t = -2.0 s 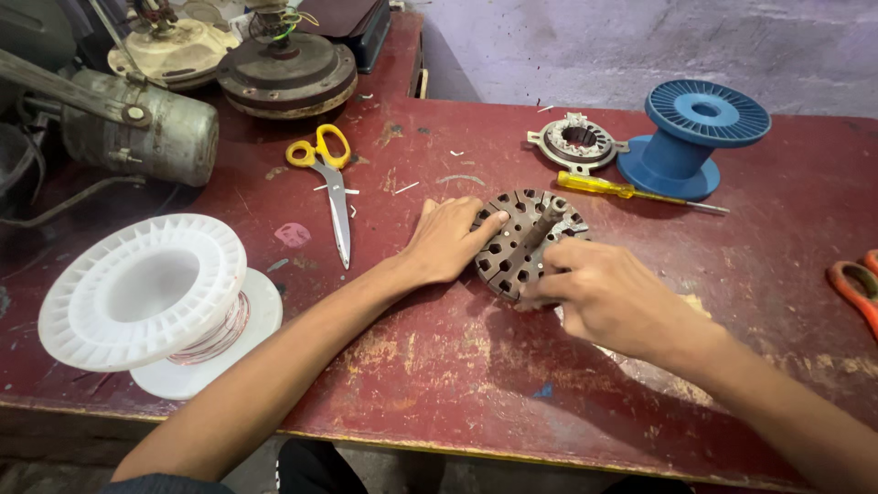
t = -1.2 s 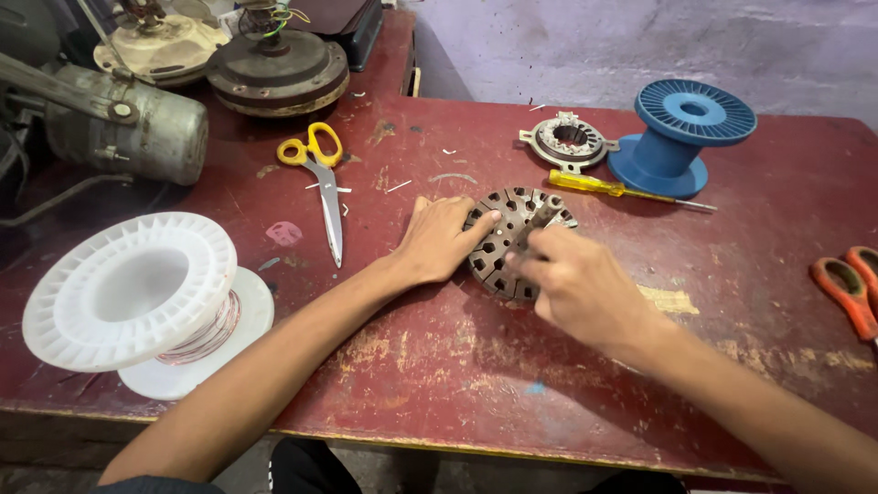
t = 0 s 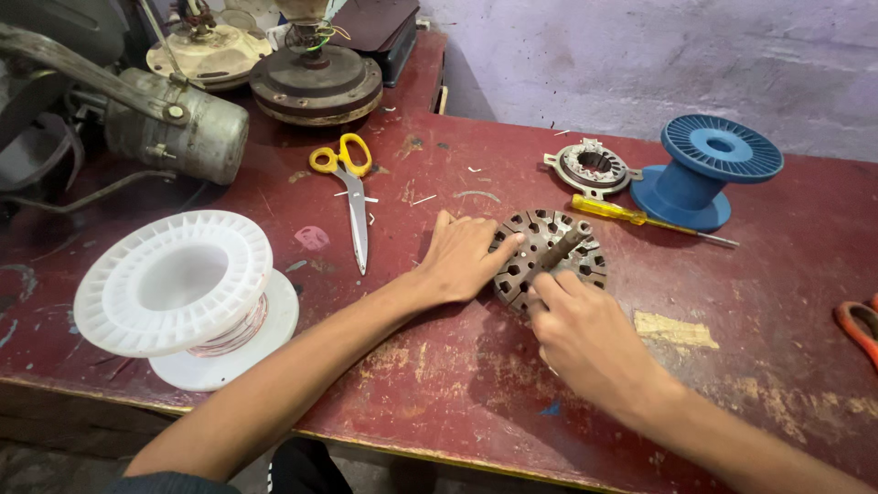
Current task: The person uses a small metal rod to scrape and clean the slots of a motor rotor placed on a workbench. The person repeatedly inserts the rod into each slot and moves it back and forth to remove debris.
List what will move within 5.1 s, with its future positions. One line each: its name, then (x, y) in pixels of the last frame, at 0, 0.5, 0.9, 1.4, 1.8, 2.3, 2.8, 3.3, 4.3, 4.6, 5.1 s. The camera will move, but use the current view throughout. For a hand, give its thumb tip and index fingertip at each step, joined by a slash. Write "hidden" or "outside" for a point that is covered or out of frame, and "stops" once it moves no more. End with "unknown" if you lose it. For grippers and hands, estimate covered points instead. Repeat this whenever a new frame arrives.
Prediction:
small metal scraping rod: (530, 303) (529, 292) (522, 301) (528, 297) hidden hidden hidden hidden (549, 283) stops
right hand: (543, 322)/(540, 301) (559, 322)/(529, 295) (556, 314)/(520, 299) (556, 325)/(530, 293) (562, 330)/(525, 300) (549, 330)/(524, 296) (538, 315)/(540, 304) (534, 314)/(537, 307) (573, 313)/(552, 286) (566, 295)/(544, 287) (546, 297)/(524, 278)

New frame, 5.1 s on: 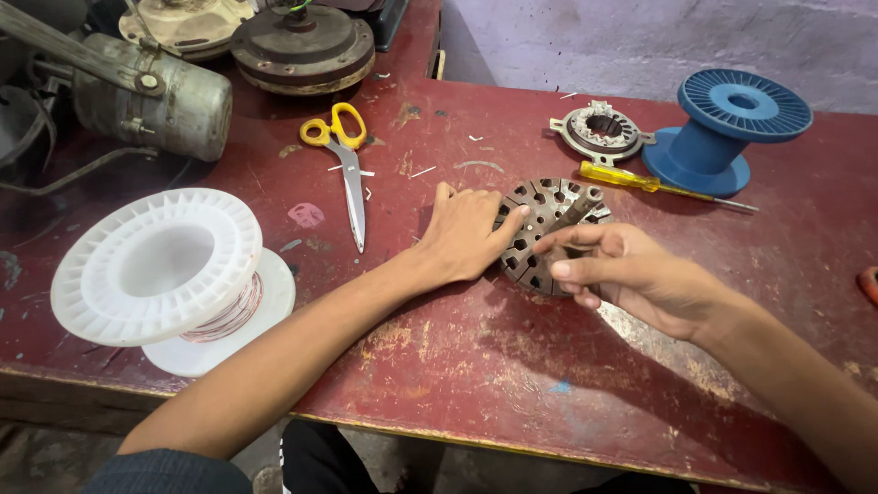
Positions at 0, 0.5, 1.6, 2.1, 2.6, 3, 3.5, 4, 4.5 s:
small metal scraping rod: (554, 257) (555, 260) (540, 287) (548, 272) (543, 286) (546, 289) (555, 270) (541, 290) (551, 271)
right hand: (556, 272)/(532, 252) (553, 266)/(536, 258) (556, 316)/(536, 289) (572, 279)/(548, 262) (584, 293)/(544, 278) (584, 288)/(549, 276) (591, 279)/(558, 264) (575, 287)/(545, 275) (585, 282)/(554, 265)

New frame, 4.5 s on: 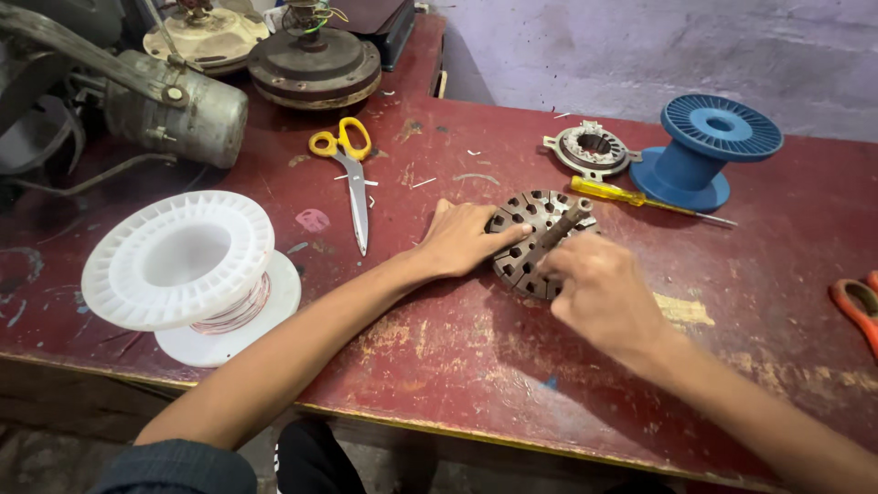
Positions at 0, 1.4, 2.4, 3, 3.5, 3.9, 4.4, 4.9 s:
right hand: (573, 285)/(544, 269) (564, 287)/(543, 268) (565, 291)/(541, 272) (569, 295)/(547, 281) (559, 301)/(544, 280) (568, 285)/(543, 265) (549, 285)/(547, 270) (558, 286)/(543, 274)

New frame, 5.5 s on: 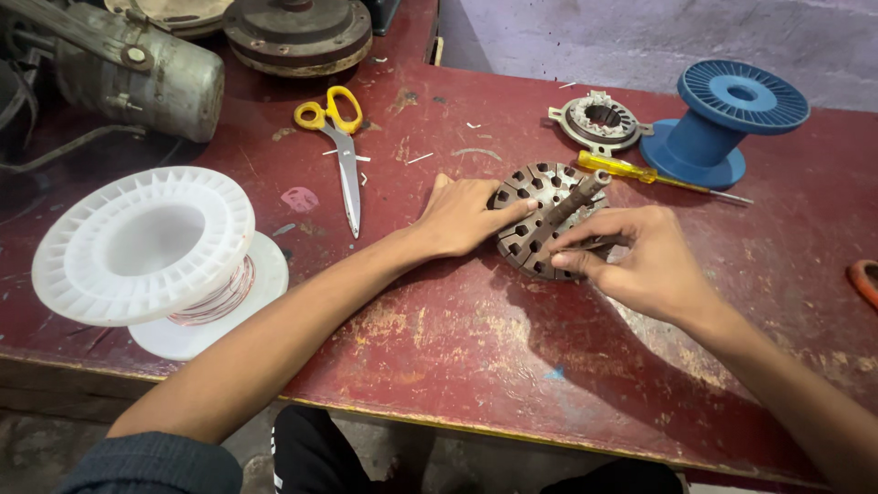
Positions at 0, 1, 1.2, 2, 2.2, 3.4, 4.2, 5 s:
left hand: (532, 208)/(493, 212) (545, 223)/(515, 205) (543, 222)/(517, 208) stops
right hand: (559, 261)/(550, 247) (565, 266)/(539, 260) (564, 269)/(536, 258) (574, 259)/(542, 249) (576, 268)/(538, 255) (563, 252)/(540, 241) (560, 258)/(536, 247) (555, 257)/(540, 243)

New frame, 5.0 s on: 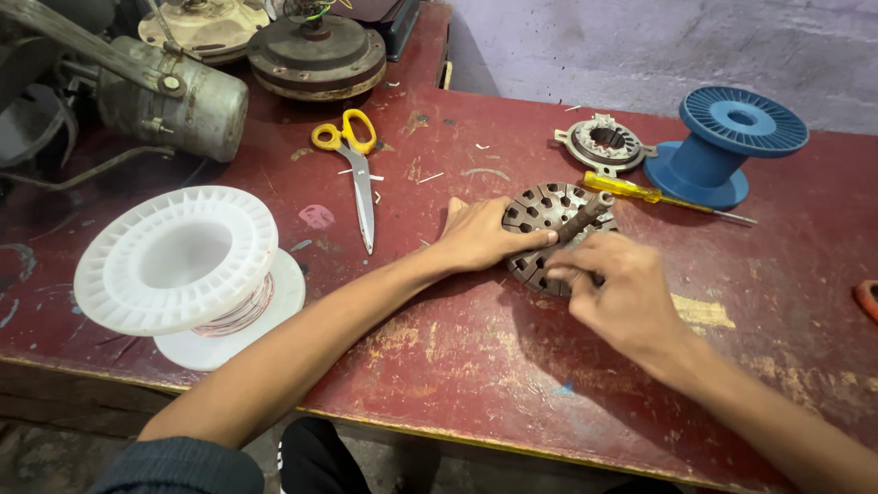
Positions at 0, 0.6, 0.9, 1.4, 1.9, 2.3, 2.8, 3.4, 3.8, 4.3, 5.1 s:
small metal scraping rod: (546, 270) (547, 276) (543, 278) (550, 260) (552, 275) (560, 263) (549, 277) (546, 271) (546, 272) (545, 270) (529, 289)
right hand: (567, 273)/(551, 260) (578, 278)/(550, 264) (575, 275)/(549, 263) (580, 265)/(556, 250) (578, 277)/(550, 267) (585, 265)/(566, 252) (582, 278)/(551, 267) (571, 269)/(552, 257) (569, 271)/(548, 257) (577, 274)/(550, 259) (559, 287)/(531, 273)

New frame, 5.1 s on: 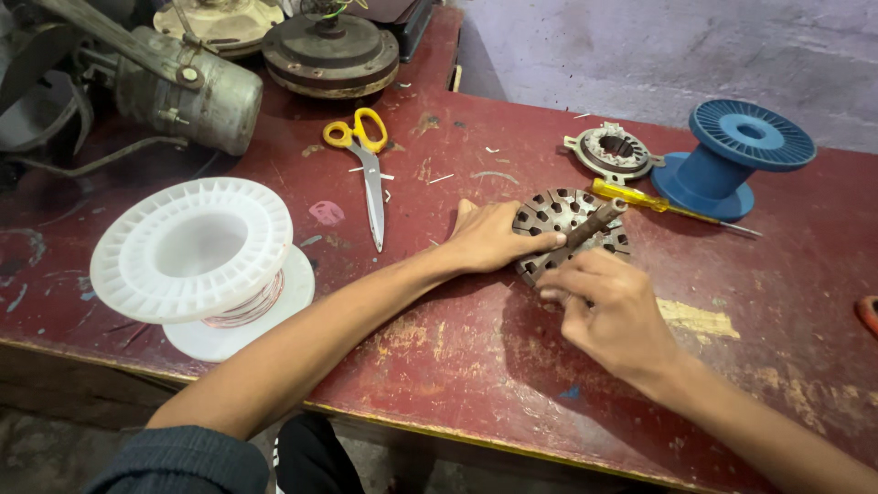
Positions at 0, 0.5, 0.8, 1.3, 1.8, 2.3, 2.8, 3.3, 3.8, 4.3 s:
small metal scraping rod: (539, 291) (544, 279) (544, 281) (541, 287) (541, 287) (548, 278) (549, 283) (540, 289) (595, 244) (584, 265)
right hand: (569, 290)/(542, 275) (572, 286)/(552, 270) (570, 287)/(550, 274) (572, 290)/(548, 277) (575, 292)/(552, 277) (577, 290)/(553, 271) (579, 286)/(553, 272) (570, 287)/(546, 273) (605, 246)/(597, 236) (596, 268)/(579, 255)

